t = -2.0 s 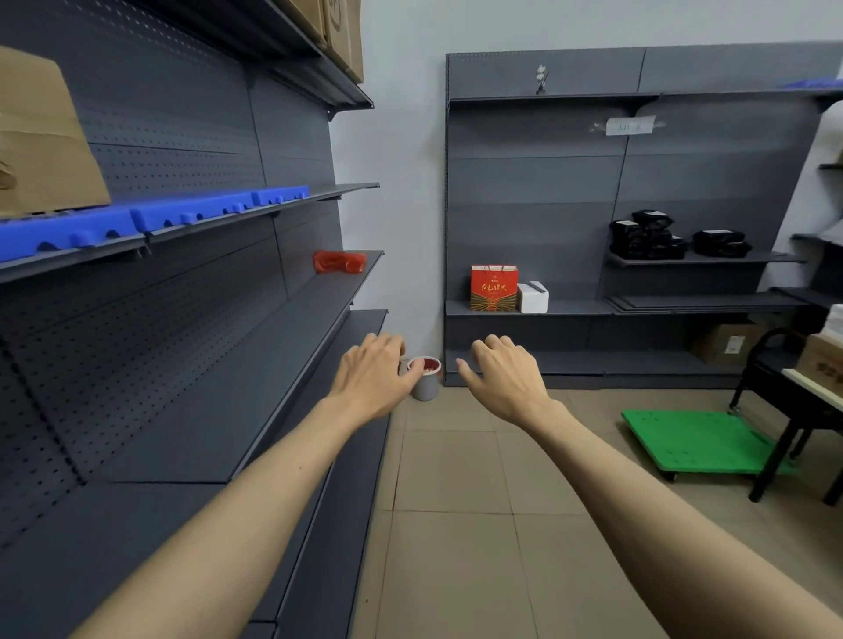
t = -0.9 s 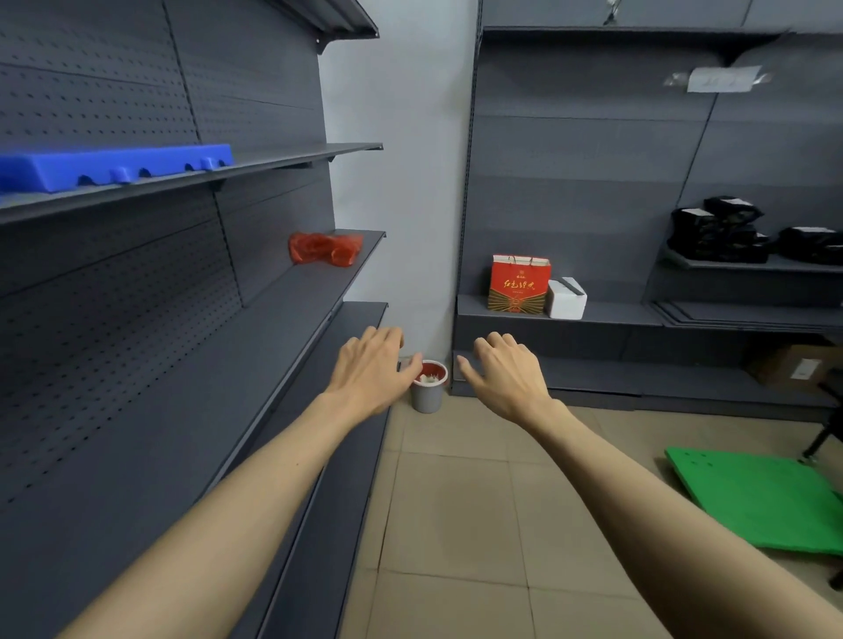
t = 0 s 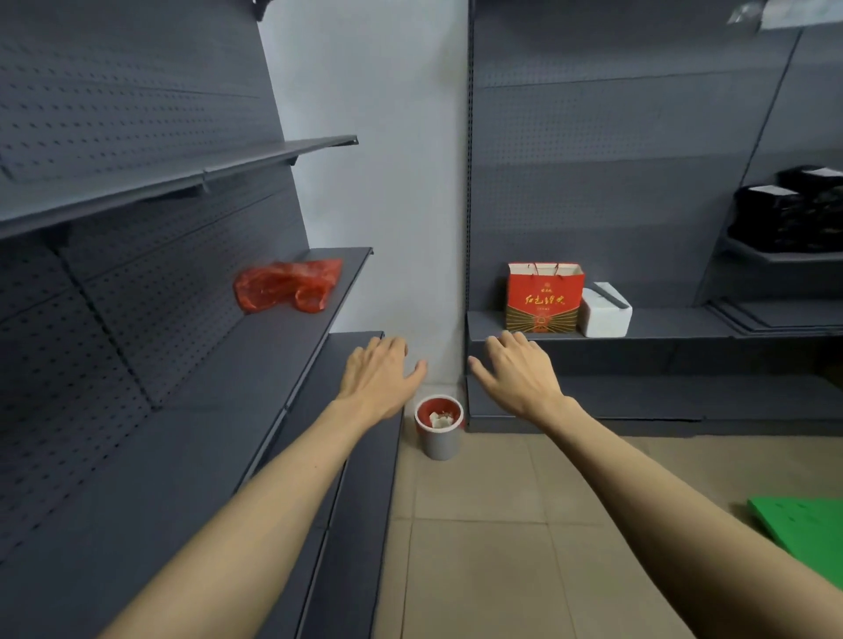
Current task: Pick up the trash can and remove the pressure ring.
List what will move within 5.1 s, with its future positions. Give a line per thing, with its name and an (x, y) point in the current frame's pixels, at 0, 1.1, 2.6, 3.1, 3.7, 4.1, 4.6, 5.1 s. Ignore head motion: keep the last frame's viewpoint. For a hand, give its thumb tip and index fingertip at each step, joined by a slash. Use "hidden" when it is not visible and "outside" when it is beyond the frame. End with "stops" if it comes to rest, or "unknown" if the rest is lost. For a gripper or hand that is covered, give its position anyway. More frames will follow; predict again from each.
white plastic pressure ring: (439, 412) (439, 412) (439, 412) (438, 413) (439, 413) (457, 402) (500, 419) (504, 462)
left hand: (421, 359)/(400, 358) (421, 274)/(411, 278) (423, 377)/(417, 377) (420, 403)/(419, 396) (419, 404)/(419, 394) (436, 392)/(437, 383) (481, 406)/(485, 397) (486, 447)/(492, 437)
right hand: (472, 355)/(495, 360) (440, 276)/(453, 283) (448, 373)/(456, 375) (452, 402)/(455, 399) (457, 403)/(457, 400) (477, 395)/(477, 390) (523, 418)/(526, 414) (526, 463)/(531, 462)

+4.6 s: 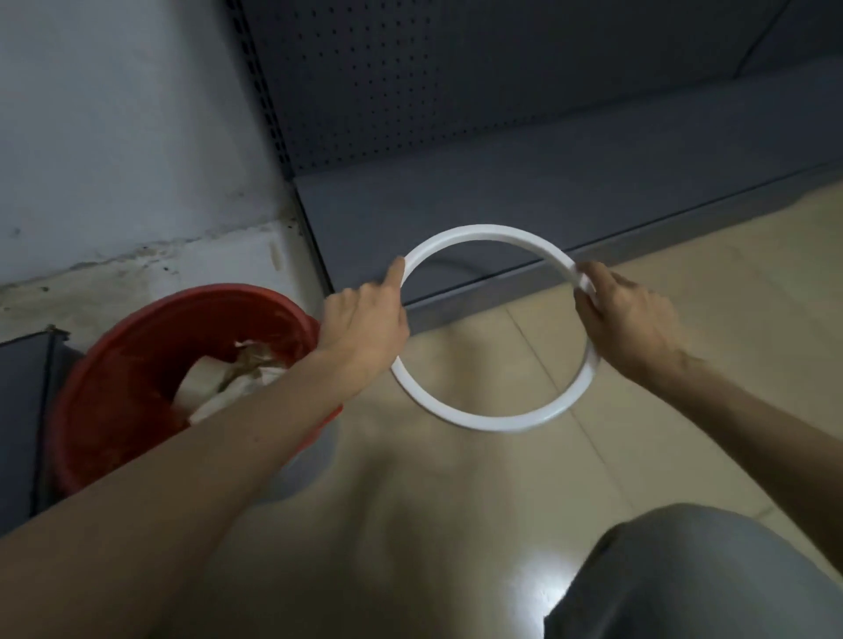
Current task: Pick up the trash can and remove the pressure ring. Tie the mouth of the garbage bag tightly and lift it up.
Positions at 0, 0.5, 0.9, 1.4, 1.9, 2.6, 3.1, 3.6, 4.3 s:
white plastic pressure ring: (494, 327) (502, 431) (499, 438) (483, 441) stops
red garbage bag filled with trash: (191, 389) (191, 389) (191, 389) (191, 389) (191, 389) (223, 403) (222, 400) (226, 402) (213, 396)
left hand: (392, 293)/(397, 245) (431, 399)/(437, 362) (440, 405)/(438, 374) (442, 276)/(424, 256) outside (98, 437)/(91, 409) (44, 430)/(118, 448) (56, 439)/(64, 452) outside/(16, 406)
right hand: (583, 293)/(585, 272) (566, 413)/(572, 401) (558, 421)/(569, 410) (543, 266)/(562, 285) (296, 274)/(341, 275) (279, 343)/(305, 327) (279, 336)/(313, 313) (283, 315)/(311, 326) (291, 287)/(281, 299)

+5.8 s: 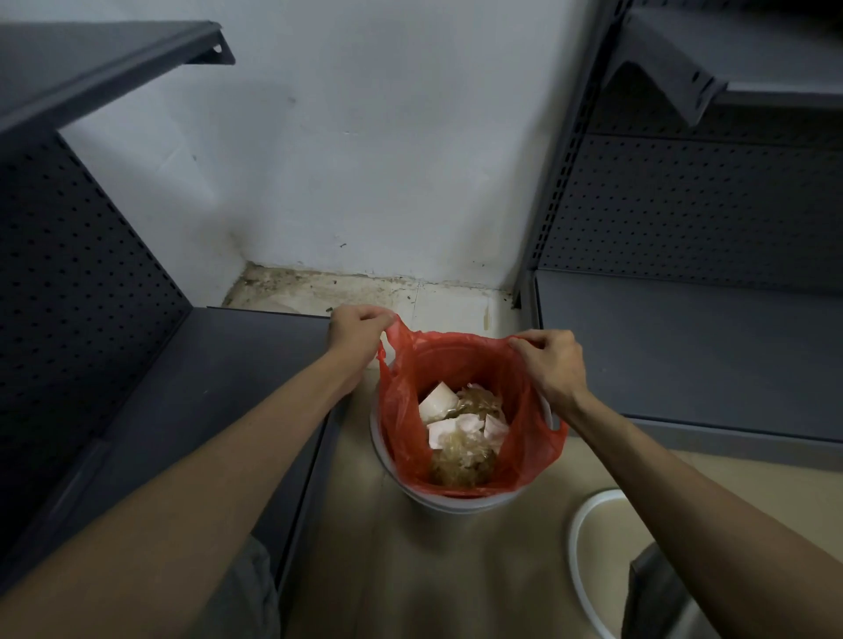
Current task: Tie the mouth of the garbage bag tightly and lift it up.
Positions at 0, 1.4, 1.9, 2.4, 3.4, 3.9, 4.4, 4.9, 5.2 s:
red garbage bag filled with trash: (466, 415) (465, 433) (467, 436) (467, 445) stops
left hand: (391, 317)/(398, 318) (466, 329)/(470, 327) (477, 403)/(470, 353) (464, 390)/(474, 388) (453, 392)/(458, 394) (403, 387)/(394, 400) (391, 398)/(360, 416) (428, 372)/(422, 375) (455, 373)/(450, 379)
right hand: (514, 337)/(504, 339) (460, 368)/(463, 350) (478, 344)/(463, 355) (478, 362)/(463, 383) (466, 404)/(452, 395) (517, 400)/(527, 425) (547, 411)/(565, 444) (479, 351)/(485, 374) (472, 392)/(455, 375)

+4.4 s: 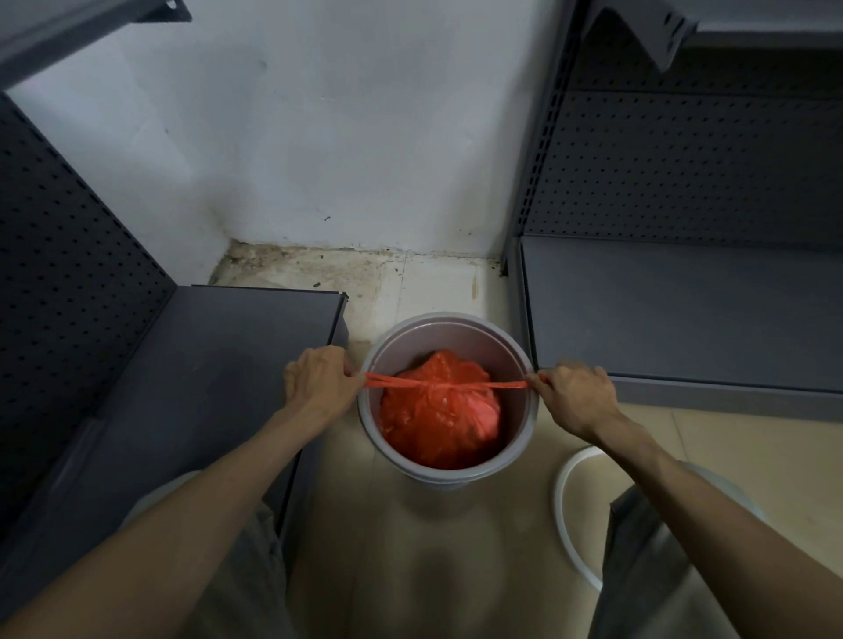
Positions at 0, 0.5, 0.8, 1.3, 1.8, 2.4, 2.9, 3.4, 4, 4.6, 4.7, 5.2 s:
red garbage bag filled with trash: (441, 411) (442, 404) (443, 407) (443, 407) (447, 413) (443, 429) (444, 437) (444, 437) (444, 434) stops
left hand: (377, 364)/(347, 382) (409, 336)/(404, 340) (435, 335)/(431, 341) (447, 338)/(444, 336) (455, 393)/(454, 374) (463, 377)/(446, 385) (458, 395)/(459, 376) (454, 393)/(450, 385) (444, 367)/(442, 352) (379, 389)/(382, 385) (374, 390)/(377, 387) (376, 384)/(378, 373)
right hand: (529, 370)/(546, 401) (460, 314)/(466, 336) (455, 355)/(438, 339) (438, 355)/(433, 364) (462, 379)/(457, 377) (464, 379)/(454, 377) (463, 380)/(454, 375) (464, 390)/(455, 383) (455, 381)/(446, 376) (489, 387)/(492, 398) (489, 390)/(494, 396) (488, 392)/(498, 389)

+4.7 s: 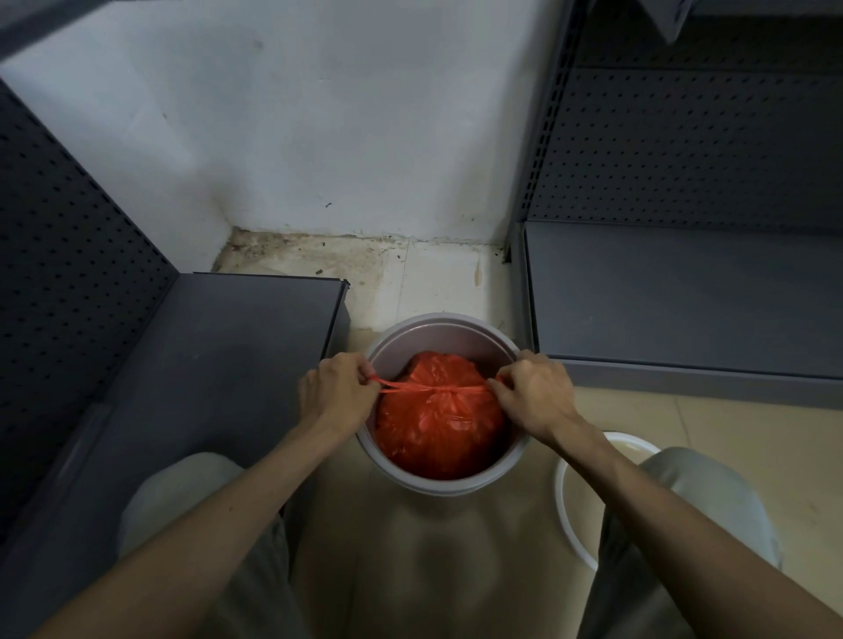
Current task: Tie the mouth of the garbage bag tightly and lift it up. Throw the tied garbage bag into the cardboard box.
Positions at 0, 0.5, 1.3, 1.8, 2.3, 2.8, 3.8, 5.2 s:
red garbage bag filled with trash: (441, 415) (441, 416) (441, 420) (441, 357) hidden hidden hidden hidden
left hand: (374, 376)/(376, 373) (375, 370)/(377, 359) (441, 398)/(440, 378) (447, 339)/(444, 327) outside unknown
right hand: (489, 376)/(494, 382) (488, 377)/(498, 375) (449, 394)/(446, 377) (460, 343)/(456, 333) outside unknown

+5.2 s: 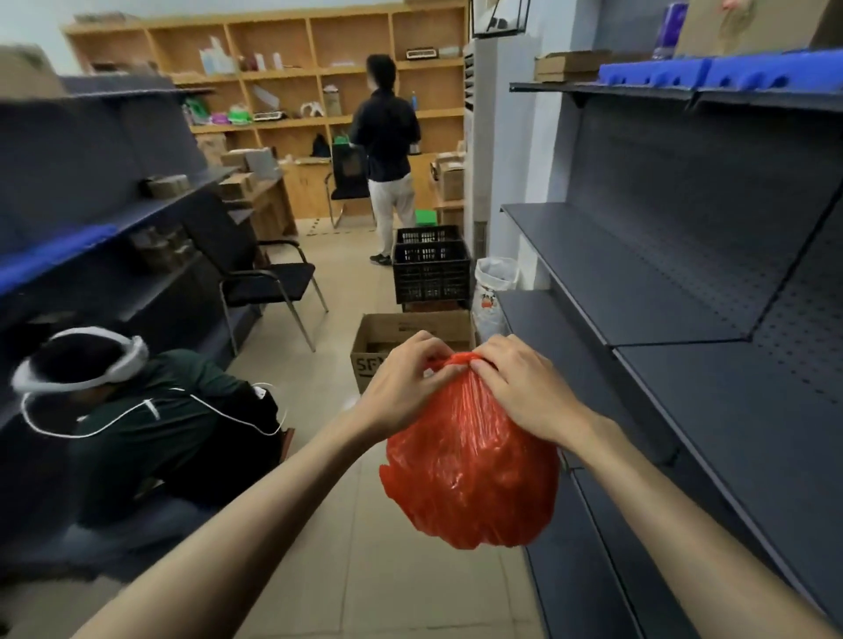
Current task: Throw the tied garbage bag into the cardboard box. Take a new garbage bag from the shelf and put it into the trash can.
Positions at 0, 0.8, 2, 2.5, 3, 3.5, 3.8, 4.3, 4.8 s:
red garbage bag filled with trash: (470, 457) (384, 244) (416, 195) (412, 229) (412, 286) (405, 262) (405, 262) hidden hidden
left hand: (462, 364)/(458, 367) (405, 250)/(402, 255) (422, 225)/(420, 228) (417, 262)/(416, 264) (416, 309)/(416, 311) (418, 289)/(417, 291) (415, 233)/(412, 237) (431, 127)/(425, 135) (467, 101)/(463, 107)
right hand: (475, 356)/(469, 360) (411, 246)/(411, 256) (425, 224)/(424, 230) (422, 262)/(421, 265) (421, 309)/(421, 311) (420, 289)/(422, 292) (417, 235)/(421, 239) (435, 126)/(441, 132) (472, 107)/(480, 115)

